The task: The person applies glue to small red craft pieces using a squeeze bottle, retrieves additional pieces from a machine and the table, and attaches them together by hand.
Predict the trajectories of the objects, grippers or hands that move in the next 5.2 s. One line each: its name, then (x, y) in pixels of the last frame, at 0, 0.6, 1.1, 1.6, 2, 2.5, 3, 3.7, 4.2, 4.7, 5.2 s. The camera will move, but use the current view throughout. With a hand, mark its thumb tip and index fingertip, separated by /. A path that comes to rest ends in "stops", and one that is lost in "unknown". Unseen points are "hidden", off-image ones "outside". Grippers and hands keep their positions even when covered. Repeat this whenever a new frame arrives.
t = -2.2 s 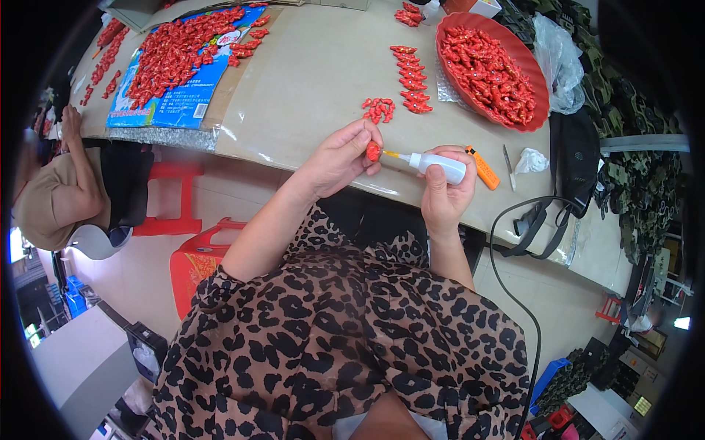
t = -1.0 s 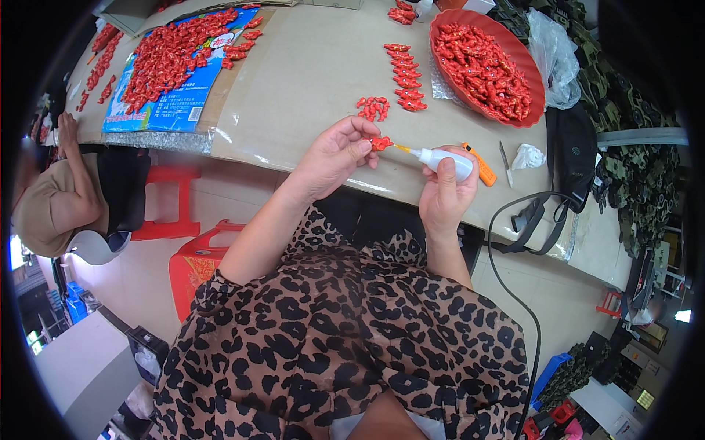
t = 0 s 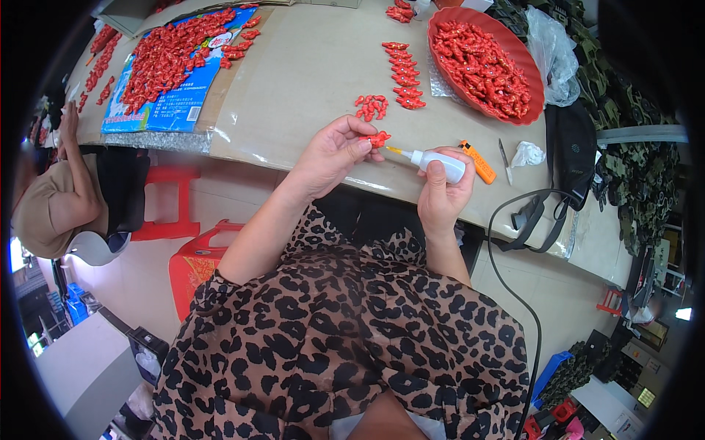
white glue squeeze bottle with yellow nozzle: (438, 164) (438, 164) (436, 165) (445, 148) (425, 136) (403, 118) (437, 128) (434, 164) (435, 168) stops
red craft piece with gold markings: (377, 140) (375, 141) (374, 142) (360, 128) (347, 126) (359, 141) (367, 135) (391, 155) (391, 158) stops
small red attachment part: hidden hidden hidden hidden hidden hidden (409, 121) (402, 156) stops
left hand: (370, 143)/(374, 133) (374, 152)/(369, 131) (375, 152)/(369, 132) (353, 136)/(358, 122) (333, 126)/(345, 119) (342, 133)/(356, 134) (351, 129)/(365, 126) (379, 152)/(388, 147) (381, 155)/(390, 151) stops

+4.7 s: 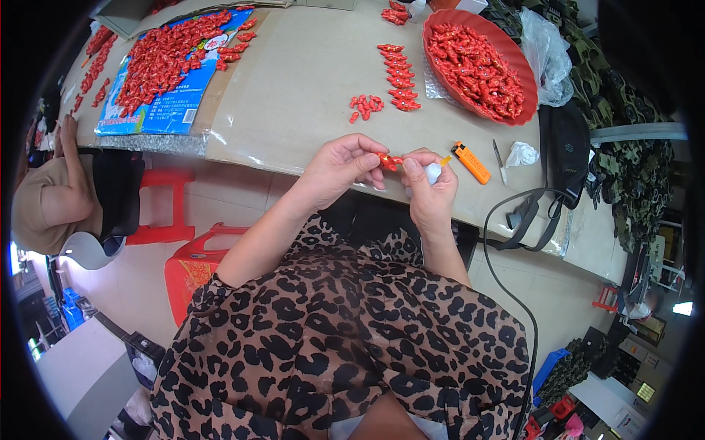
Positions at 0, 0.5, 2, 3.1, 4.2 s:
right hand: (408, 163)/(407, 162) (406, 164)/(406, 164) (397, 175)/(401, 169) (392, 177)/(396, 173) (393, 165)/(394, 163)

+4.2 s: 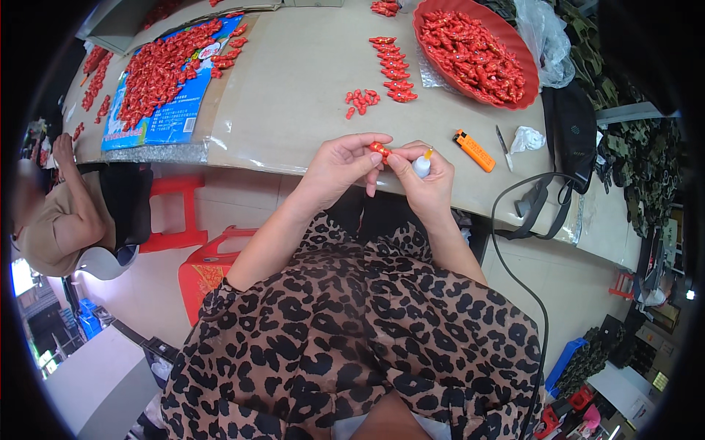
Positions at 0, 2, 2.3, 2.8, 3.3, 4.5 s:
left hand: (379, 154)/(392, 141) (382, 158)/(395, 149) (379, 157)/(394, 151) (381, 160)/(394, 155) (381, 159)/(394, 155) (383, 156)/(396, 149)

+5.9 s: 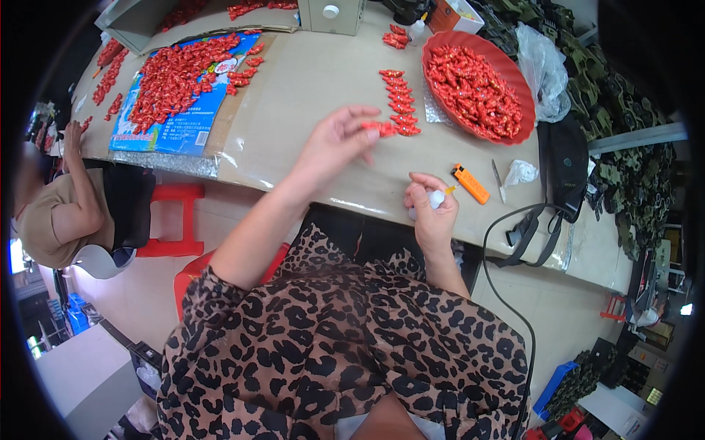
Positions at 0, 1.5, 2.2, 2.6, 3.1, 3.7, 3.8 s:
white glue squeeze bottle with yellow nozzle: (433, 200) (429, 194) (441, 169) (432, 173) (427, 178) (422, 183) hidden
red craft piece with gold markings: hidden (291, 20) (371, 161) (365, 162) (368, 166) stops
left hand: (378, 129)/(383, 121) (296, 23)/(297, 25) (382, 171)/(368, 155) (378, 172)/(363, 157) stops
right hand: (417, 190)/(415, 178) (436, 196)/(435, 173) (448, 172)/(445, 160) (430, 172)/(435, 161) unknown

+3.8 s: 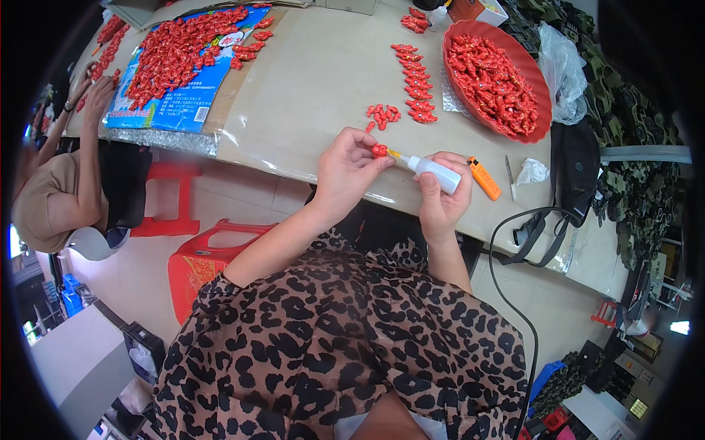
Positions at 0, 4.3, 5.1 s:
white glue squeeze bottle with yellow nozzle: hidden (434, 174) (444, 155)

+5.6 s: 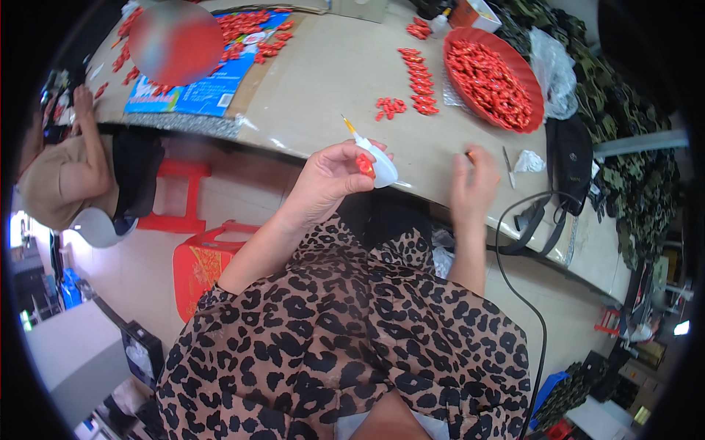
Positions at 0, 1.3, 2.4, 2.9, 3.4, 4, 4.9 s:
white glue squeeze bottle with yellow nozzle: (378, 163) (291, 217) (295, 216) (295, 216) (291, 215) (367, 167) (463, 144)
red craft piece with gold markings: (365, 165) (297, 222) (301, 221) (300, 221) (297, 221) (356, 170) (387, 135)
orange lighter: hidden hidden hidden hidden (337, 197) (488, 174) (488, 174)
left hand: (372, 186)/(374, 164) (304, 232)/(302, 221) (306, 232)/(306, 221) (306, 232)/(306, 221) (302, 234)/(301, 222) (363, 195)/(364, 172) (399, 147)/(389, 130)
right hand: (465, 161)/(473, 150) (295, 179)/(312, 177) (298, 182)/(313, 179) (297, 176)/(314, 174) (337, 202)/(340, 186) (448, 170)/(456, 145) (479, 143)/(469, 134)

